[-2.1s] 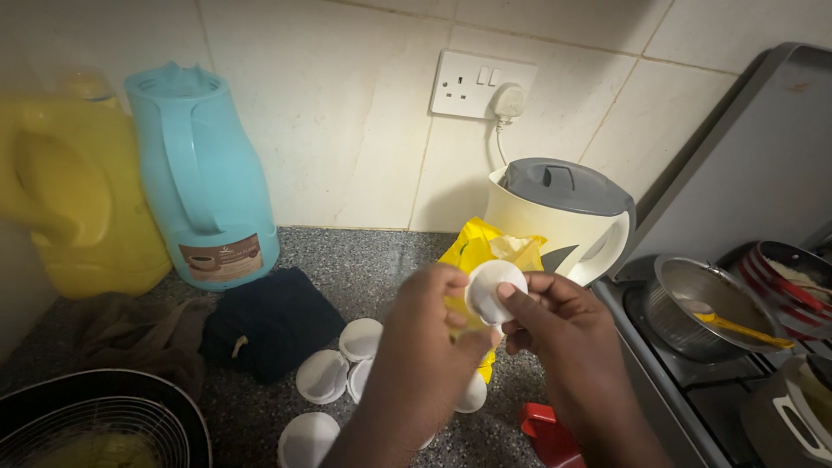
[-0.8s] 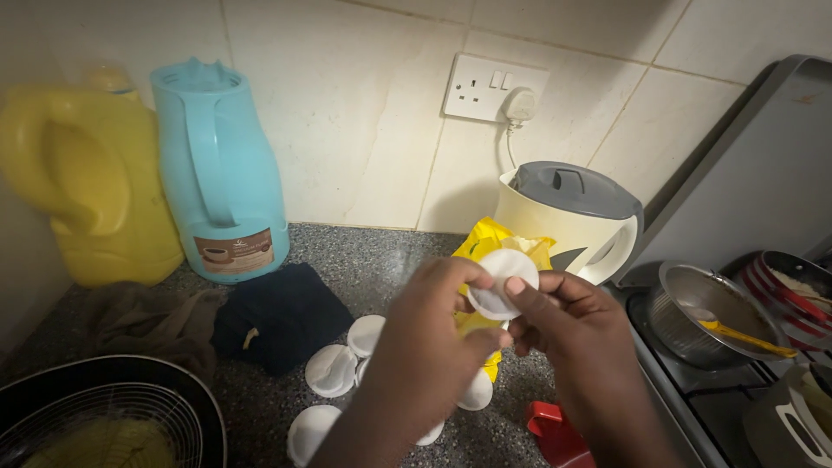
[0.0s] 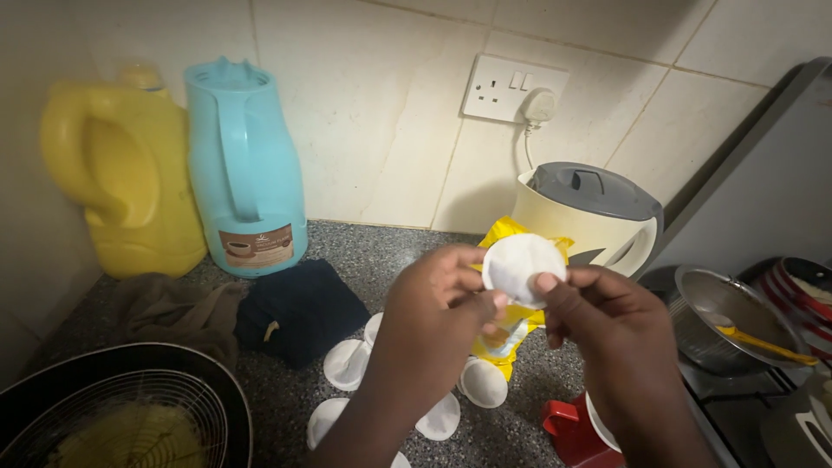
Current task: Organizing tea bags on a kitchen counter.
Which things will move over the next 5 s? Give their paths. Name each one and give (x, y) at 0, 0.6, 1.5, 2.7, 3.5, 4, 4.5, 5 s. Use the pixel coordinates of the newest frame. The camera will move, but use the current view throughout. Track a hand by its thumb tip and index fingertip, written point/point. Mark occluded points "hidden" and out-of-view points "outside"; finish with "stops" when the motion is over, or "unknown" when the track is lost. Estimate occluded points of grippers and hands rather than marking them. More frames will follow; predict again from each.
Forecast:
round white tea bag: (524, 270) (543, 272) (542, 274) (529, 275) (517, 279) (521, 278) (512, 284) (514, 276)
left hand: (504, 298)/(495, 264) (520, 302)/(511, 285) (526, 330)/(512, 276) (511, 315)/(505, 289) (509, 296)/(507, 298) (495, 295)/(476, 259) (515, 311)/(505, 292) (507, 289)/(503, 285)
right hand: (546, 288)/(544, 291) (544, 288)/(540, 291) (540, 291)/(539, 294) (531, 293)/(528, 293) (526, 299)/(522, 297) (534, 291)/(528, 294) (536, 291)/(527, 294) (529, 299)/(524, 301)

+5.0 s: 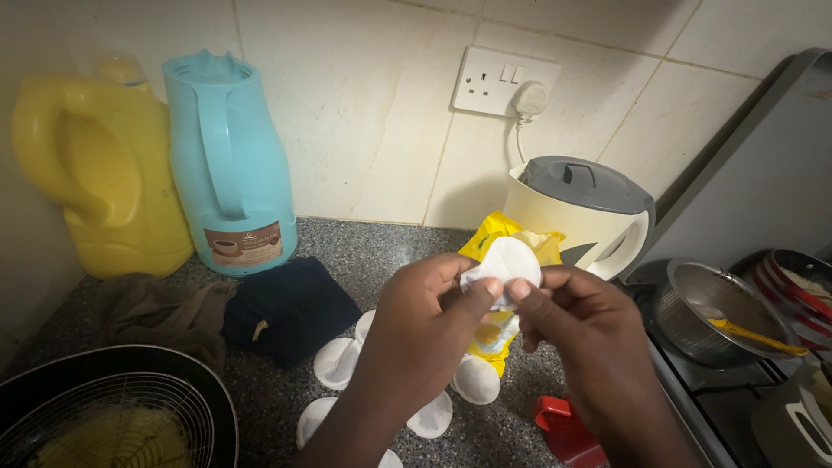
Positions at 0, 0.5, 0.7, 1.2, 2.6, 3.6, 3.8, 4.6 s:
round white tea bag: (503, 270) (509, 271) (511, 268) (516, 255) (508, 253) (515, 252) stops
left hand: (495, 284)/(492, 280) (501, 289)/(492, 296) (498, 284)/(493, 292) (501, 282)/(496, 289) (491, 275)/(486, 276) (501, 273)/(504, 269) (489, 264)/(492, 260) (511, 272)/(506, 279)
right hand: (519, 293)/(514, 295) (523, 287)/(515, 297) (514, 297)/(506, 288) (533, 291)/(521, 280) (530, 289)/(524, 294) (522, 297)/(521, 279) (532, 286)/(545, 261) (559, 275)/(539, 285)

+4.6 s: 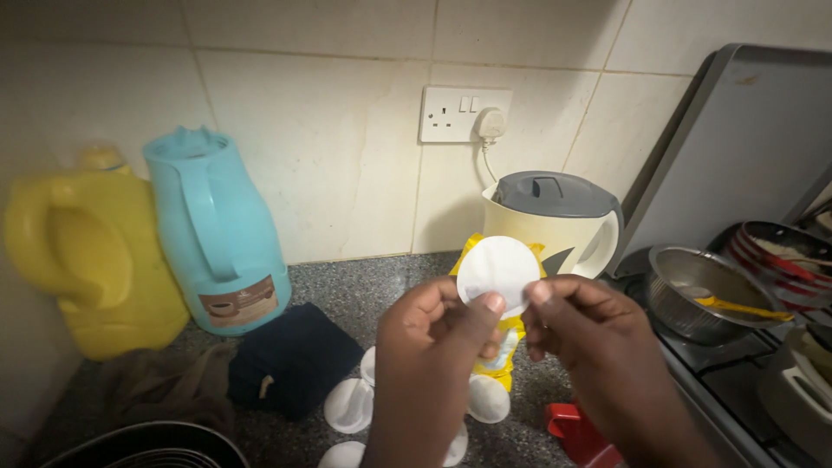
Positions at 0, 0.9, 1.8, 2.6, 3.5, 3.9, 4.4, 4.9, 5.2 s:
round white tea bag: (498, 276) (523, 291) (522, 307) (497, 276) (501, 284) (504, 283) (557, 261) (544, 251) (526, 255)
yellow tea bag packet: (497, 316) (497, 316) (497, 316) (497, 316) (497, 316) (497, 316) (523, 292) (517, 293) (510, 298)
left hand: (496, 299)/(494, 306) (519, 313)/(513, 299) (522, 335)/(527, 321) (482, 295)/(482, 303) (503, 309)/(500, 302) (485, 303)/(469, 265) (508, 304)/(510, 273) (510, 293)/(512, 280) (502, 288)/(504, 276)
right hand: (542, 293)/(527, 304) (545, 295)/(533, 292) (562, 299)/(542, 298) (524, 319)/(519, 303) (532, 305)/(523, 282) (538, 301)/(530, 301) (595, 272)/(589, 269) (573, 258)/(571, 256) (551, 251)/(547, 255)

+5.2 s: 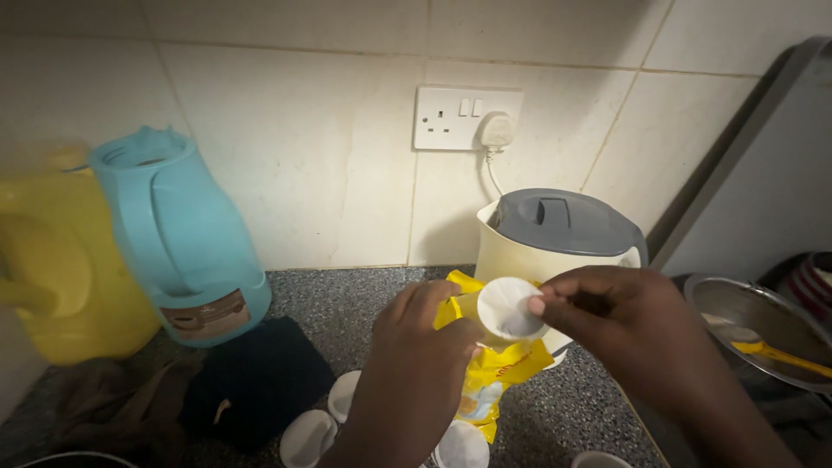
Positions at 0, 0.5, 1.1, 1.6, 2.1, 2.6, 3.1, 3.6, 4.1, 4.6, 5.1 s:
round white tea bag: outside outside outside outside outside outside outside (434, 456) (477, 332) (452, 305) (463, 291)
yellow tea bag packet: (491, 354) (490, 346) (476, 376) stops
left hand: (470, 355)/(475, 339) (467, 352)/(473, 336) (430, 385)/(419, 368) outside outside outside outside outside/(423, 463) (466, 365)/(465, 357) (430, 330)/(437, 326) (423, 337)/(435, 345)
right hand: (541, 309)/(539, 309) (504, 316)/(512, 305) (458, 388)/(444, 370) outside outside outside outside (444, 463)/(422, 445) (507, 350)/(484, 344) (471, 346)/(468, 336) (489, 331)/(475, 313)

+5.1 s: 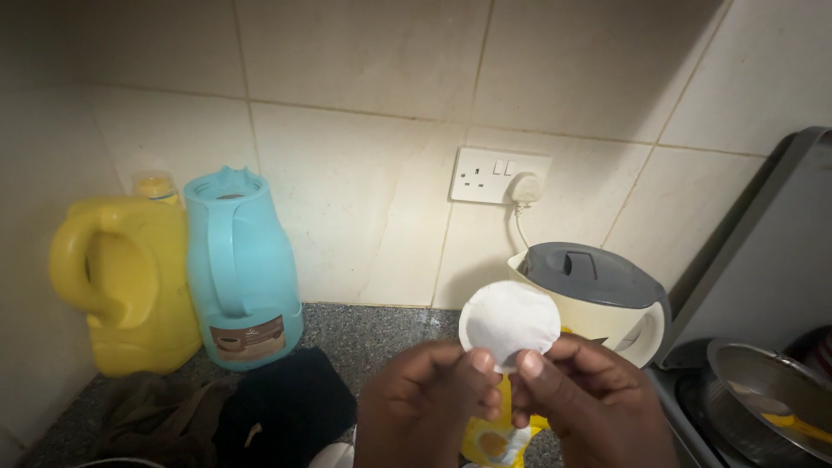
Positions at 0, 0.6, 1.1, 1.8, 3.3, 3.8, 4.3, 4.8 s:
round white tea bag: (510, 325) (506, 324) (507, 322) (504, 342) (502, 325) (500, 334) (510, 331) (514, 331)
left hand: (480, 360)/(487, 371) (468, 362)/(477, 368) (468, 363)/(480, 369) (493, 378)/(494, 377) (479, 373)/(481, 353) (485, 370)/(484, 358) (493, 382)/(494, 386) (493, 384)/(492, 405)
right hand: (534, 363)/(519, 348) (522, 366)/(518, 360) (531, 373)/(525, 362) (543, 382)/(542, 367) (529, 389)/(518, 360) (526, 388)/(527, 367) (539, 389)/(536, 368) (540, 387)/(541, 369)

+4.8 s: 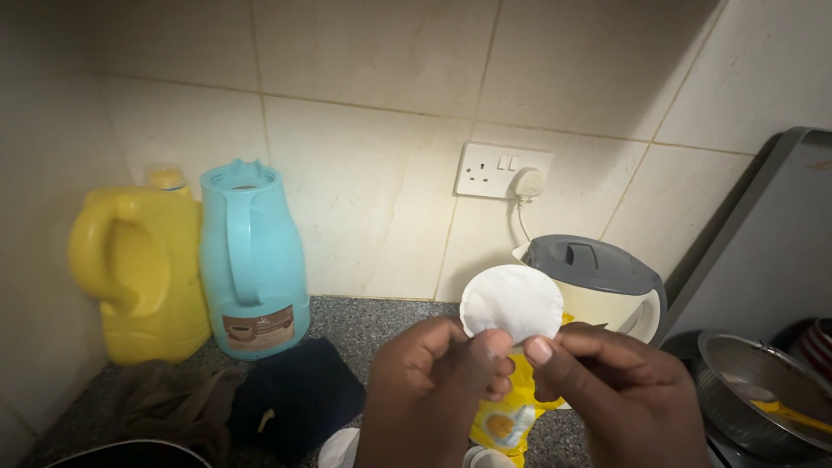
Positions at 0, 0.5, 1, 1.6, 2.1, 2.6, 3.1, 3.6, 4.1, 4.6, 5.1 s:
round white tea bag: (512, 307) (514, 305) (521, 304) (529, 305) (527, 299) (529, 305) (529, 302) (507, 311) (525, 307) (499, 304) (524, 318)
left hand: (499, 341)/(497, 363) (497, 340)/(489, 371) (505, 346)/(494, 366) (491, 333)/(492, 344) (503, 345)/(502, 361) (519, 344)/(515, 339) (520, 361)/(465, 305) (508, 346)/(514, 326) (517, 358)/(477, 327) (479, 347)/(481, 313) (503, 345)/(482, 313)
right hand: (538, 350)/(538, 336) (543, 359)/(547, 349) (547, 354)/(549, 343) (549, 356)/(556, 350) (549, 344)/(553, 336) (555, 352)/(555, 344) (552, 344)/(553, 335) (533, 338)/(539, 294) (536, 317)/(536, 318) (526, 336)/(507, 324) (542, 333)/(538, 320)

